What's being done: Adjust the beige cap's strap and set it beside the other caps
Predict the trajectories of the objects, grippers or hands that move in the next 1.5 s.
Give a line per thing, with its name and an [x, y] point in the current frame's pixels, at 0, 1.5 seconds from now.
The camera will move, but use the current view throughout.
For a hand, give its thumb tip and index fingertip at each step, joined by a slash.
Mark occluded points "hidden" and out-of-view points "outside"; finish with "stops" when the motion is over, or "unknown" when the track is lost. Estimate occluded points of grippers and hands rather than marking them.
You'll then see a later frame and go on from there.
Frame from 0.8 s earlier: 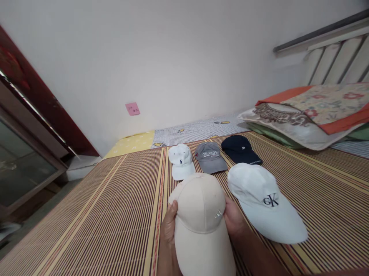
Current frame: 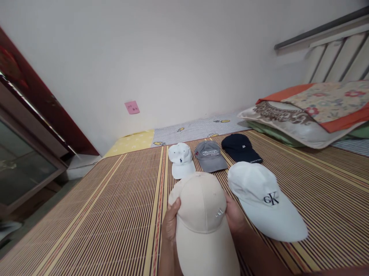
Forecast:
right hand: [213, 188]/[207, 188] [217, 183]/[207, 180]

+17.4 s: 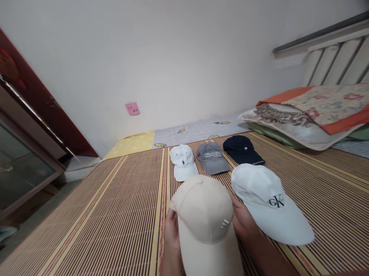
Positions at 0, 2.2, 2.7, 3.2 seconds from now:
beige baseball cap: [206, 225] [214, 220] [222, 221] [219, 221]
right hand: [222, 188]/[210, 185] [223, 185]/[219, 185] [232, 182]/[225, 186] [237, 194]/[239, 206]

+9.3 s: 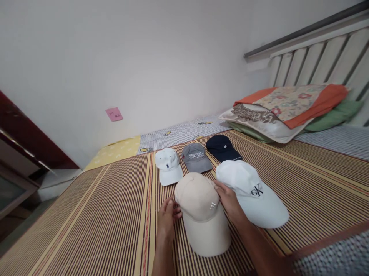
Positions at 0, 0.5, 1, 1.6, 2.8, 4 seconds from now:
beige baseball cap: [201, 212] [203, 217] [203, 217] [205, 227] stops
left hand: [173, 200]/[173, 198] [177, 203]/[178, 206] [174, 208]/[173, 211] outside/[205, 260] outside/[206, 258] outside/[207, 258]
right hand: [214, 186]/[212, 181] [215, 187]/[211, 182] [220, 196]/[215, 190] [240, 252]/[234, 230] [237, 253]/[223, 234] [280, 235]/[267, 221]

